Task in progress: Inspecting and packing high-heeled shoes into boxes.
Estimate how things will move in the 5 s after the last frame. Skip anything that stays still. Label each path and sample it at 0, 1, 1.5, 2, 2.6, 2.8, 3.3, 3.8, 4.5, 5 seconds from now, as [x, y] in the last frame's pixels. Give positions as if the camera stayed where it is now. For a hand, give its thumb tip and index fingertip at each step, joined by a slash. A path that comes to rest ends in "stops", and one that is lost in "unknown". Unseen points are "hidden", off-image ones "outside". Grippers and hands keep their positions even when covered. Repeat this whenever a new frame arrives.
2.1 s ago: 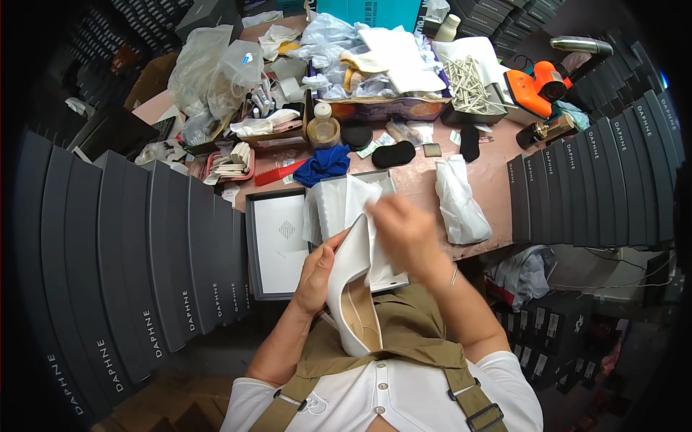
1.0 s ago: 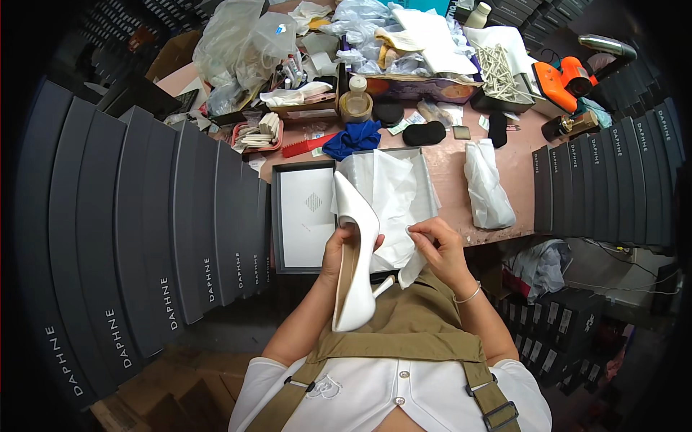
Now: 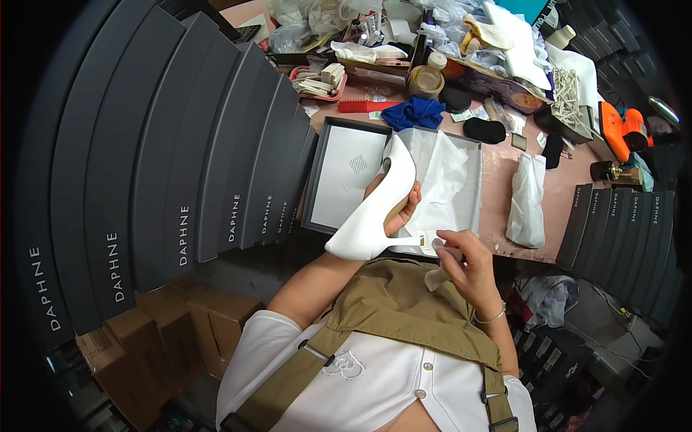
white high-heeled shoe: [378, 205] [438, 204] [439, 207] [458, 203] [448, 191] [459, 187] [462, 178] stops
white high-heeled shoe: hidden hidden hidden hidden hidden hidden hidden [465, 165] [492, 172] [422, 231]
small white wiping cloth: [438, 270] [444, 276] [444, 275] [439, 276] [511, 124] [503, 120] stops
translucent white shoe bag: [527, 202] [527, 202] [527, 202] [527, 202] [527, 202] [529, 192] [506, 197] [432, 205] [356, 163] [354, 178]
left hand: [396, 174]/[413, 172] [353, 168]/[387, 176] [347, 168]/[395, 171] [410, 180]/[422, 175] [428, 206]/[410, 183] [431, 216]/[422, 189] [464, 206]/[454, 184] [389, 185]/[412, 186] [310, 163]/[321, 147] [455, 204]/[460, 200]
right hand: [440, 250]/[441, 233] [450, 245]/[439, 241] [447, 246]/[438, 240] [444, 250]/[445, 237] [526, 136]/[537, 126] [518, 194]/[536, 182] [503, 196]/[495, 183] [423, 217]/[423, 199] [504, 197]/[518, 192] [469, 215]/[484, 182]

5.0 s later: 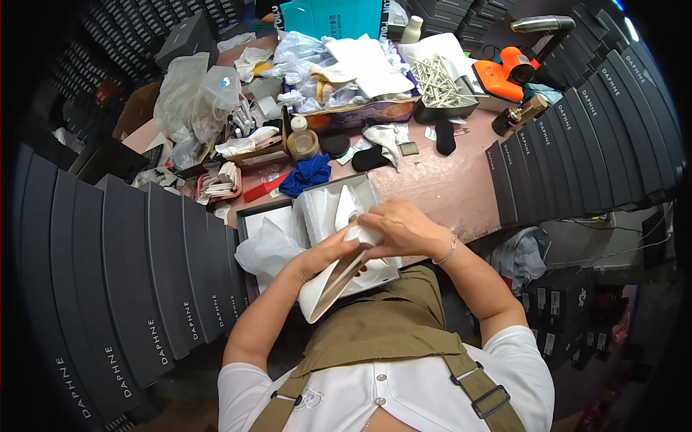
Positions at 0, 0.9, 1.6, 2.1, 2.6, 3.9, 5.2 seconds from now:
white high-heeled shoe: [337, 274] [344, 241] [340, 270] [344, 276] [335, 264] [352, 284] [362, 295]
white toe stuffing wad: hidden hidden [339, 256] [358, 210] stops
clear plastic shoe insert: hidden [337, 215] [335, 245] hidden hidden hidden hidden
left hand: [353, 239]/[365, 232] [314, 217]/[352, 218] [307, 250]/[339, 244] [312, 254]/[346, 250] [303, 249]/[335, 245] [326, 229]/[345, 237] [338, 235]/[355, 238]
right hand: [369, 243]/[367, 210] [368, 181]/[375, 167] [355, 260]/[363, 260] [337, 264]/[339, 258] [346, 261]/[343, 248] [331, 289]/[335, 275] [350, 276]/[358, 276]

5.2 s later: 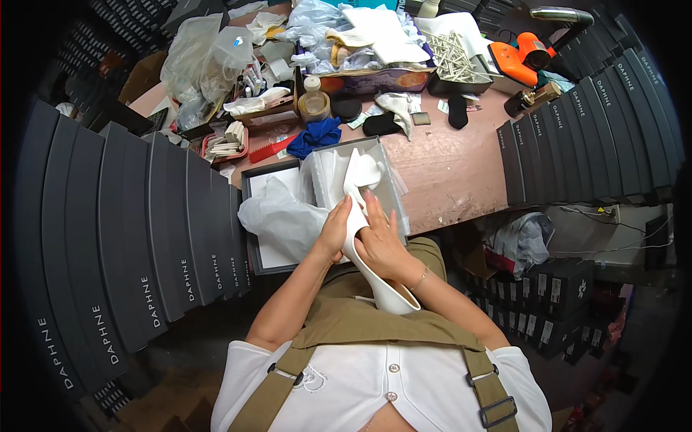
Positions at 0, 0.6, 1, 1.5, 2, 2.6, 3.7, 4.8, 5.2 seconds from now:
white high-heeled shoe: [368, 259] [363, 245] [342, 228] [346, 226] [346, 229] [348, 229] [346, 235] [354, 236] [358, 233]
white toe stuffing wad: [367, 171] [367, 171] [362, 169] [348, 227] [336, 221] [341, 211] hidden hidden hidden
clear plastic shoe insert: hidden hidden hidden [370, 172] [370, 172] [371, 171] [332, 213] [339, 214] [351, 212]
left hand: [345, 196]/[362, 201] [328, 232]/[354, 225] [312, 213]/[347, 210] [327, 206]/[350, 206] [320, 213]/[347, 208] [320, 211]/[353, 211] [328, 225]/[347, 220] [338, 223]/[340, 215] [343, 219]/[338, 204]
right hand: [356, 239]/[364, 239] [380, 235]/[370, 239] [367, 174]/[362, 164] [372, 234]/[355, 219] [352, 240]/[346, 229] [380, 176]/[382, 162] [343, 223]/[348, 215] [349, 237]/[353, 225] [354, 226]/[362, 179]

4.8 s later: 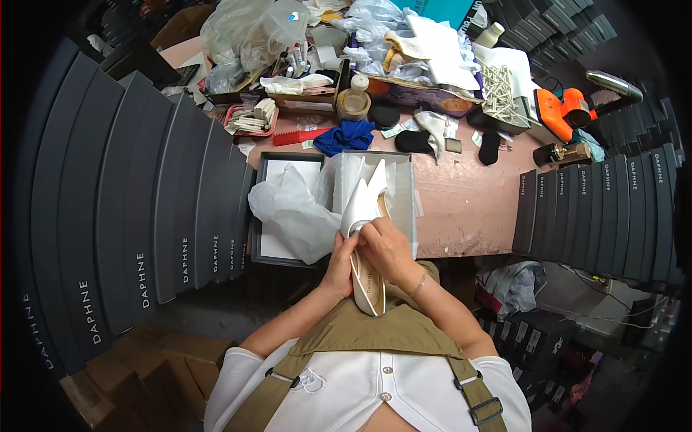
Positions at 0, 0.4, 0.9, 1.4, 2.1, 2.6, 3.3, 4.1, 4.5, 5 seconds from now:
white high-heeled shoe: [364, 251] [370, 249] [377, 247] [390, 249] [389, 245] [405, 242] [395, 236] [398, 223] [397, 226] [415, 229]
clear plastic shoe insert: [358, 227] [371, 229] [379, 229] [398, 229] hidden hidden hidden hidden hidden hidden
left hand: [352, 233]/[355, 224] [360, 232]/[356, 213] [373, 232]/[363, 209] [390, 231]/[376, 203] [389, 248]/[379, 206] [364, 252]/[359, 218] [383, 246]/[382, 242] [379, 255]/[376, 215] [383, 259]/[377, 228] [394, 270]/[395, 249]
right hand: [360, 250]/[367, 240] [368, 241]/[388, 197] [379, 239]/[392, 200] [386, 229]/[400, 197] [381, 231]/[388, 194] [410, 208]/[405, 188] [416, 212]/[388, 205] [419, 206]/[396, 198] [418, 214]/[392, 206] [432, 243]/[398, 227]

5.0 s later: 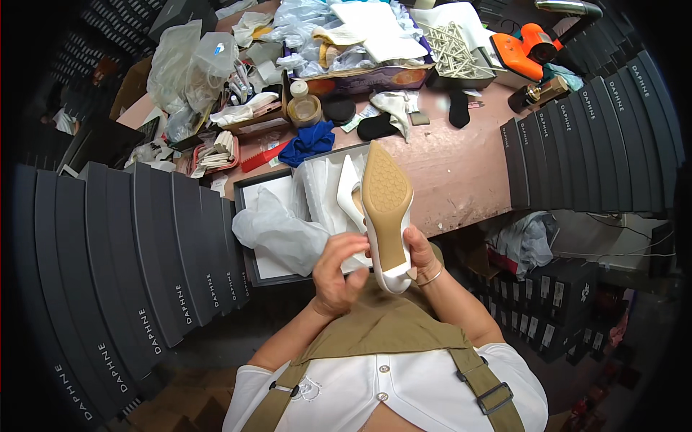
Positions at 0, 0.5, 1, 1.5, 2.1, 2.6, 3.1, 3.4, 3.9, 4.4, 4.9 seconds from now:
white high-heeled shoe: [349, 194] [349, 194] [349, 194] [349, 194] [358, 206] [362, 215] [375, 216] [328, 206] [338, 198] stops
white high-heeled shoe: [387, 218] [389, 234] [358, 231] [405, 217] [419, 217] [405, 229] [416, 225] [370, 205] [374, 225] [378, 250] [373, 249]
white tissue sheet: [323, 197] [323, 197] [323, 197] [323, 197] [323, 202] [320, 205] [328, 196] [331, 215] [336, 243] stops
left hand: [372, 266]/[367, 245] [378, 240]/[365, 199] [359, 215]/[330, 192] [350, 217]/[336, 212] [361, 233]/[334, 202] [364, 248]/[336, 215] [374, 236]/[358, 211] [318, 209]/[339, 200] [341, 209]/[329, 174] [370, 220]/[373, 194] [349, 194]/[378, 204]
right hand: [407, 229]/[372, 221] [428, 235]/[374, 242] [400, 217]/[368, 224] [402, 239]/[393, 232] [426, 236]/[419, 223] [415, 244]/[410, 231] [425, 239]/[419, 222] [389, 217]/[388, 199] [385, 275]/[380, 215] [391, 294]/[380, 234] [389, 298]/[374, 238]

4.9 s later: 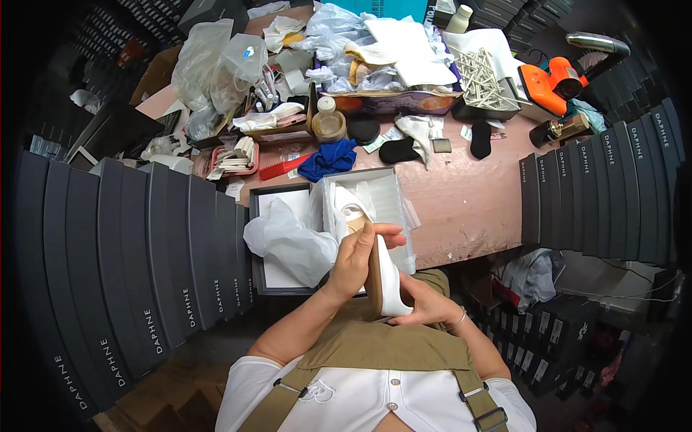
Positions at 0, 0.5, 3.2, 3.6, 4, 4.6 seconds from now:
white high-heeled shoe: [384, 278] [392, 290] [385, 263] [392, 280] [400, 286] [404, 285]
small white wiping cloth: [415, 133] [415, 133] [431, 187] [409, 287] [419, 288] [423, 275]
left hand: [367, 224]/[394, 235] [374, 242]/[397, 262] [368, 224]/[387, 244] [380, 236]/[394, 251] [394, 244]/[404, 255] [395, 243]/[404, 257]
right hand: [392, 325]/[386, 265] [402, 269]/[401, 237] [446, 163]/[447, 166] [398, 255]/[400, 247] [406, 260]/[411, 255] [407, 237]/[414, 237]

